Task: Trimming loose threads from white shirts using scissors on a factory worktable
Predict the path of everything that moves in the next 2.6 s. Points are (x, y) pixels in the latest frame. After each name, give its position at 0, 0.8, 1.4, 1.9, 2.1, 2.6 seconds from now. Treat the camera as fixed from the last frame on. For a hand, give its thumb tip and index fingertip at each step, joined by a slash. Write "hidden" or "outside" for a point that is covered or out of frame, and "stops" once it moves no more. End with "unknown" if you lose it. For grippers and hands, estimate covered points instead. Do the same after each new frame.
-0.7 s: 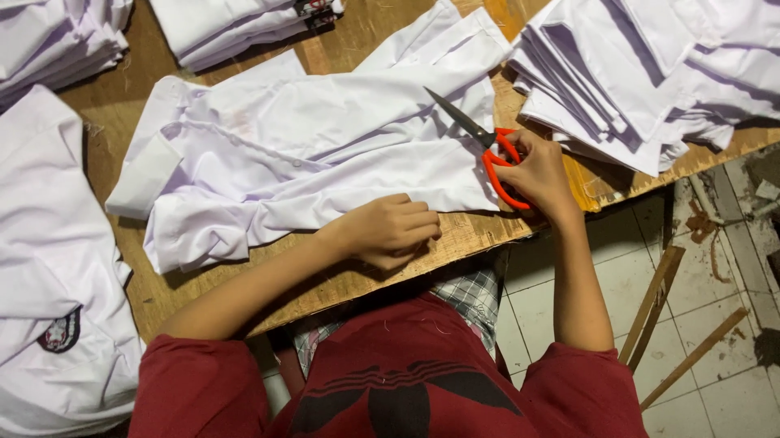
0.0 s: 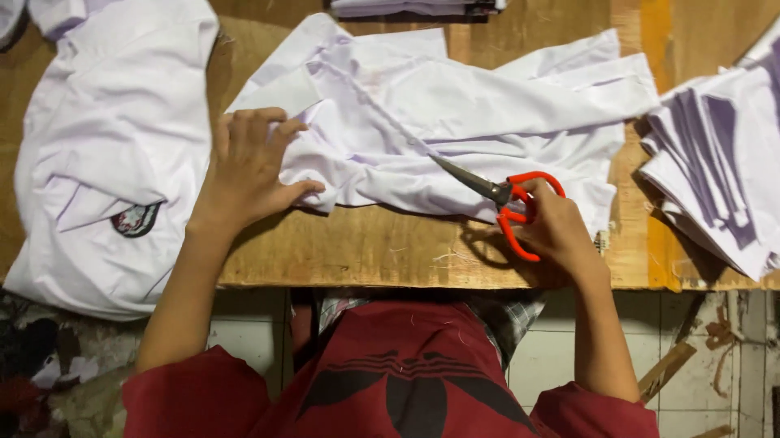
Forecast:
red-handled scissors: (502, 195) (550, 107) (549, 166) (567, 161) (577, 127) (533, 64)
white collared button-up shirt: (441, 128) (427, 119) (391, 133) (390, 137) (395, 152) (404, 179)
left hand: (322, 186)/(298, 131) (245, 112)/(258, 108) (194, 129)/(183, 120) (450, 169)/(455, 100) (442, 184)/(475, 143) (457, 206)/(483, 158)
right hand: (507, 225)/(522, 196) (529, 132)/(555, 123) (536, 201)/(552, 175) (559, 188)/(582, 157) (573, 159)/(588, 122) (558, 78)/(553, 57)

